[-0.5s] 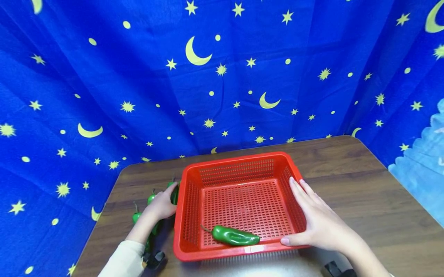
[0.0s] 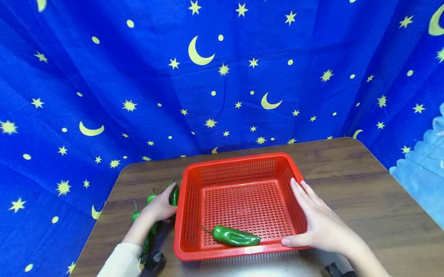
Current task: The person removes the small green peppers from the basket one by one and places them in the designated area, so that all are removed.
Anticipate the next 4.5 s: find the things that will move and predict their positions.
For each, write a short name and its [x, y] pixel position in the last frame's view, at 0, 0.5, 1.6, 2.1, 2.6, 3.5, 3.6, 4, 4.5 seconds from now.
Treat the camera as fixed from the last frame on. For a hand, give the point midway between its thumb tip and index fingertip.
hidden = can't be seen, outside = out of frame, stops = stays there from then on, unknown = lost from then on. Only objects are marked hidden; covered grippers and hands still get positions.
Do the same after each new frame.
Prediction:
left hand: [176, 195] [170, 191] [224, 183] [237, 204] [236, 229] [239, 238] [239, 239] [241, 241] [246, 241]

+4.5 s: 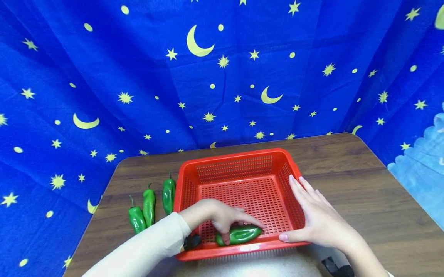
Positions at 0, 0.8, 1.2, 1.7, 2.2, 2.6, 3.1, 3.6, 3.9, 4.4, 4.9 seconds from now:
small green pepper: [239, 235] [239, 220] [236, 217] [232, 196] [209, 181] [177, 176] [153, 184] [157, 198] [159, 201] [161, 202] [164, 204]
left hand: [244, 237] [246, 218] [244, 214] [240, 192] [216, 174] [181, 169] [157, 176] [162, 190] [164, 194] stops

